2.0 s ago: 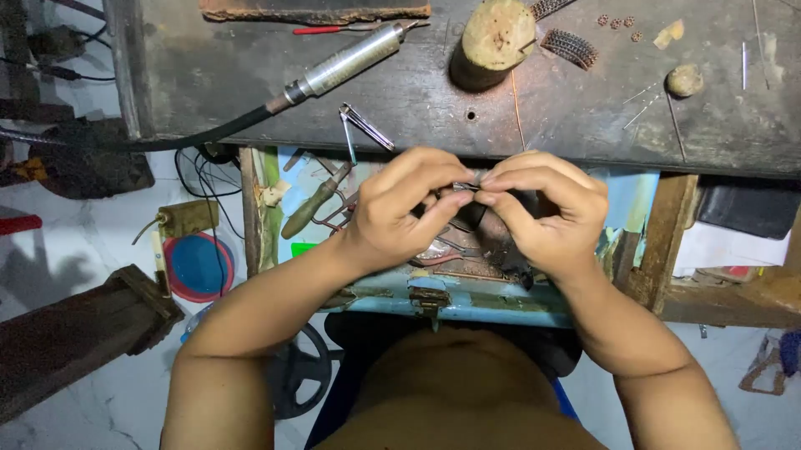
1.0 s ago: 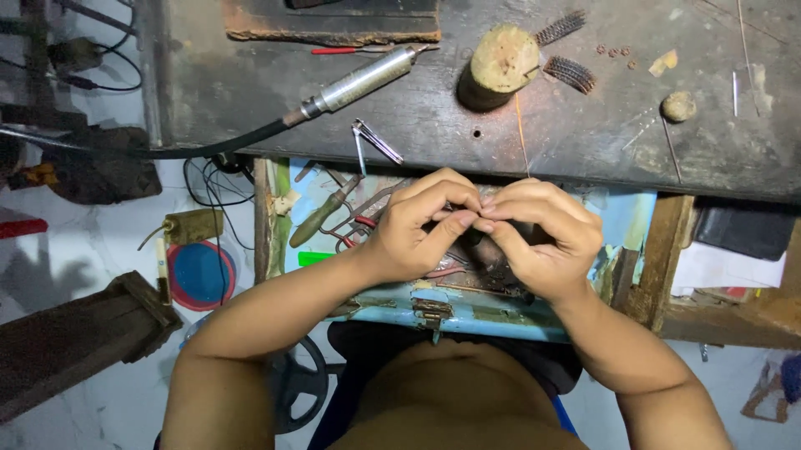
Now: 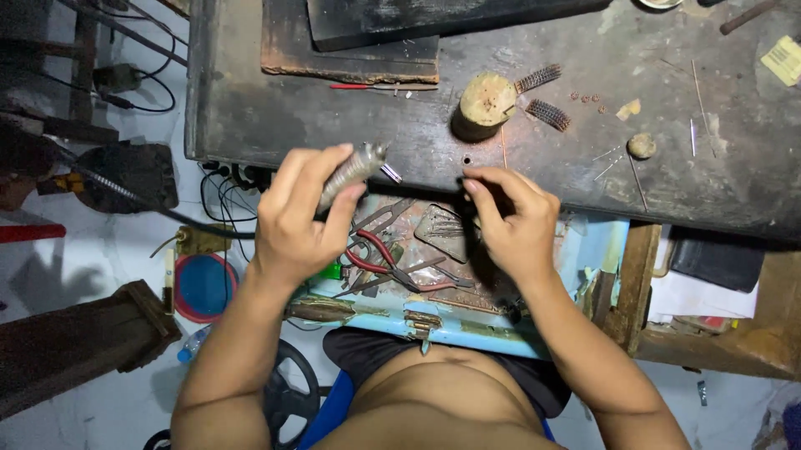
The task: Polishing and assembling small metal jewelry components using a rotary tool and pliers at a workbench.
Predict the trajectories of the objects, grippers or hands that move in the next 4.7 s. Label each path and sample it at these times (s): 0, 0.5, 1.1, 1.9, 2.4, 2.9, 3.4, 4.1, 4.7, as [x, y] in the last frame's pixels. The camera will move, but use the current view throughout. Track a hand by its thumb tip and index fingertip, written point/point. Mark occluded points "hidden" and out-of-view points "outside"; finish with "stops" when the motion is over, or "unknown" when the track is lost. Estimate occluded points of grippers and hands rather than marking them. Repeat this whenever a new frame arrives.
silver rotary tool handpiece with black flexible shaft: [347, 177] [351, 226] [414, 225] [558, 187] [513, 251] [587, 237] [592, 236] [585, 232] [582, 233]
left hand: [365, 183]/[354, 150] [364, 232]/[356, 205] [418, 237]/[398, 216] [330, 290]/[330, 278] [351, 197]/[358, 179] [335, 253]/[331, 237] [315, 276]/[312, 270] [338, 268]/[345, 244] [359, 297]/[347, 270]
right hand: [470, 179]/[465, 176] [454, 163]/[451, 162] [448, 208]/[453, 184] [608, 180]/[624, 151] [559, 259]/[575, 227] [635, 254]/[662, 229] [635, 250]/[662, 225] [628, 245]/[652, 222] [624, 248]/[647, 221]

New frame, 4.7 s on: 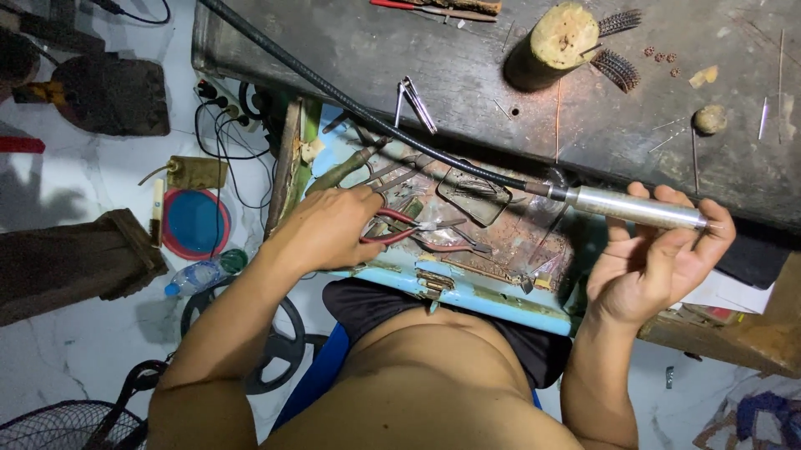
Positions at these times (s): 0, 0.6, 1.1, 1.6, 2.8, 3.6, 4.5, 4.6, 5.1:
silver rotary tool handpiece with black flexible shaft: [636, 209] [631, 211] [613, 220] [553, 246] [511, 275] [362, 41] [409, 30] [409, 42] [409, 42]
light blue tool drawer: [453, 219] [453, 219] [453, 219] [453, 219] [453, 219] [470, 215] [468, 226] stops
left hand: [374, 244]/[364, 214] [382, 245]/[375, 214] [372, 173]/[376, 168] [383, 113]/[393, 96] [371, 159]/[373, 121] [324, 72]/[341, 28] [362, 58]/[362, 9] [336, 85]/[335, 45] [352, 305]/[345, 253]
right hand: [681, 230]/[712, 206] [680, 235]/[708, 209] [669, 243]/[698, 217] [603, 268]/[624, 241] [547, 299]/[576, 265] [513, 293]/[516, 273] [494, 306]/[498, 312] [496, 302]/[495, 290] [543, 270]/[543, 263]

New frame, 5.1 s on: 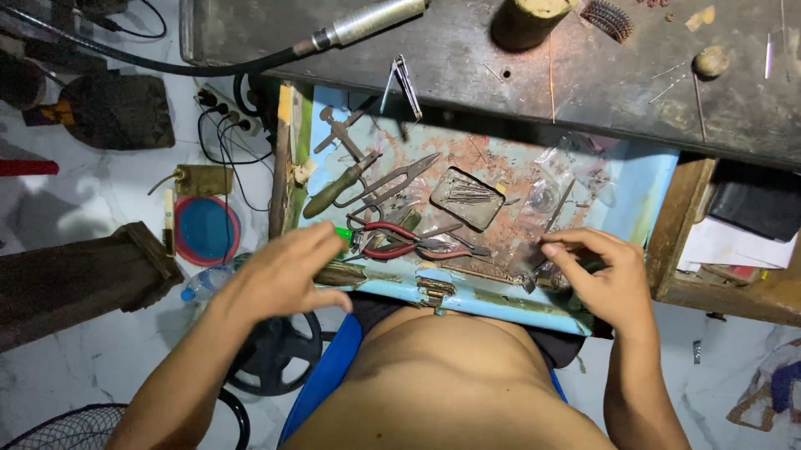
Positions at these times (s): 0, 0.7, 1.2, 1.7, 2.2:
left hand: [352, 302]/[341, 249] [339, 263]/[315, 243] [403, 164]/[394, 133] [313, 8]/outside [304, 3]/outside
right hand: [548, 250]/[547, 242] [593, 255]/[596, 250] [615, 227]/[612, 234] [662, 217]/[662, 219] [657, 225]/[659, 221]

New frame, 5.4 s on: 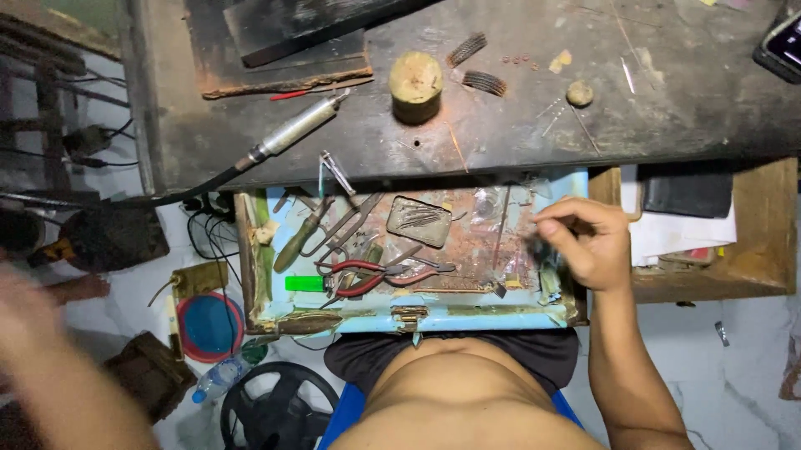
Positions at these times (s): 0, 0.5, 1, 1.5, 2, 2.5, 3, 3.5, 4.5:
silver rotary tool handpiece with black flexible shaft: [299, 127] [305, 120] [389, 193] [402, 201] [405, 208] [417, 194] [415, 204] [414, 210] [364, 225]
small metal T-shaped chuck key: hidden hidden hidden [340, 174] [367, 182] [366, 179] [408, 182] [413, 181] hidden
left hand: [25, 241]/[22, 222] [311, 135]/[296, 107] [392, 202]/[392, 180] [342, 204]/[337, 169] [357, 195]/[353, 179] [368, 187]/[365, 180] [397, 182]/[405, 181] [399, 173]/[411, 171] [322, 186]/[320, 178]
right hand: [537, 227]/[534, 224] [443, 263]/[444, 256] [402, 190]/[392, 143] [426, 199]/[432, 150] [430, 200]/[428, 170] [448, 184]/[438, 156] [445, 194]/[446, 176] [443, 199]/[448, 186] [738, 83]/outside

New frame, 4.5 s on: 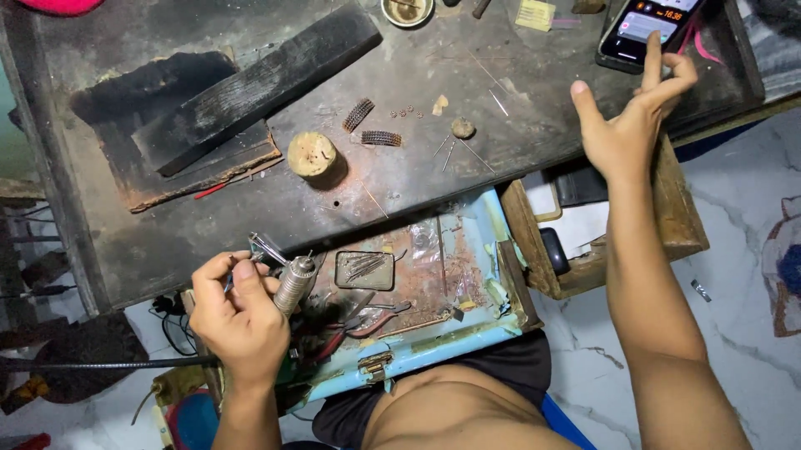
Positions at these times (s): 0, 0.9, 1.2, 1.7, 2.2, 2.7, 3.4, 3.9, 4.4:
silver rotary tool handpiece with black flexible shaft: [292, 289] [299, 291] [293, 295] [298, 291] [301, 285] [312, 270] [337, 265] stops
small metal T-shaped chuck key: hidden hidden hidden hidden hidden [275, 247] [327, 240] [327, 244] [323, 251]
left hand: [243, 264]/[241, 258] [250, 267]/[249, 259] [246, 271]/[243, 265] [249, 268]/[247, 261] [253, 266]/[249, 259] [266, 258]/[258, 249] [317, 256]/[315, 239] stops
right hand: [584, 85]/[665, 54] [556, 98]/[633, 75] [571, 67]/[655, 41] [449, 152]/[486, 105] [419, 197]/[435, 139] [319, 272]/[316, 231] [345, 252]/[351, 231] stops

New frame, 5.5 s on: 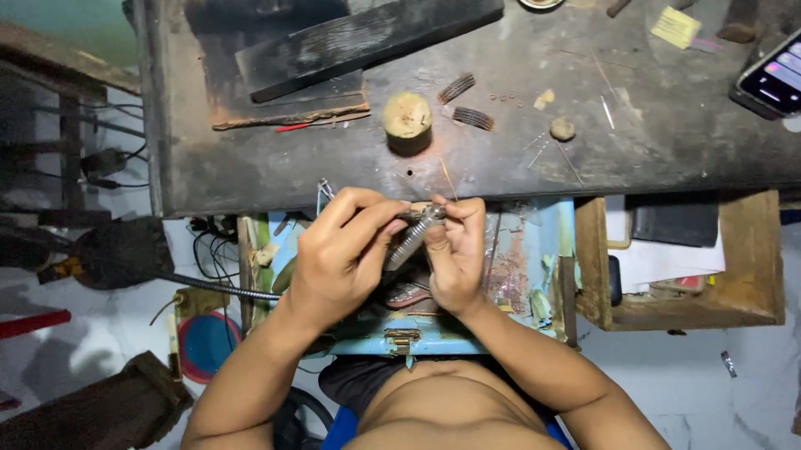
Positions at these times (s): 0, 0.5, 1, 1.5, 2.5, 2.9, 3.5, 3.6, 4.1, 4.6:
silver rotary tool handpiece with black flexible shaft: [409, 241] [410, 243] [403, 254] [379, 271] [418, 250] [425, 260] [433, 262] [432, 261] [421, 254] [416, 270]
small metal T-shaped chuck key: [412, 214] [414, 213] hidden hidden [290, 160] [290, 160] [290, 160] [290, 160] [290, 160] [338, 197]
left hand: [400, 216]/[410, 208] [405, 213]/[416, 211] [406, 232]/[411, 223] [375, 235]/[353, 287] [432, 261]/[435, 227] [434, 268]/[445, 237] [432, 271]/[447, 245] [429, 267]/[445, 243] [341, 191]/[349, 177] [329, 191]/[346, 186]
right hand: [442, 229]/[450, 216] [435, 233]/[447, 230] [431, 236]/[438, 231] [397, 259]/[384, 240] [442, 236]/[455, 236] [464, 243]/[462, 246] [462, 246]/[457, 247] [461, 244]/[456, 245] [457, 257]/[467, 235] [443, 273]/[452, 243]

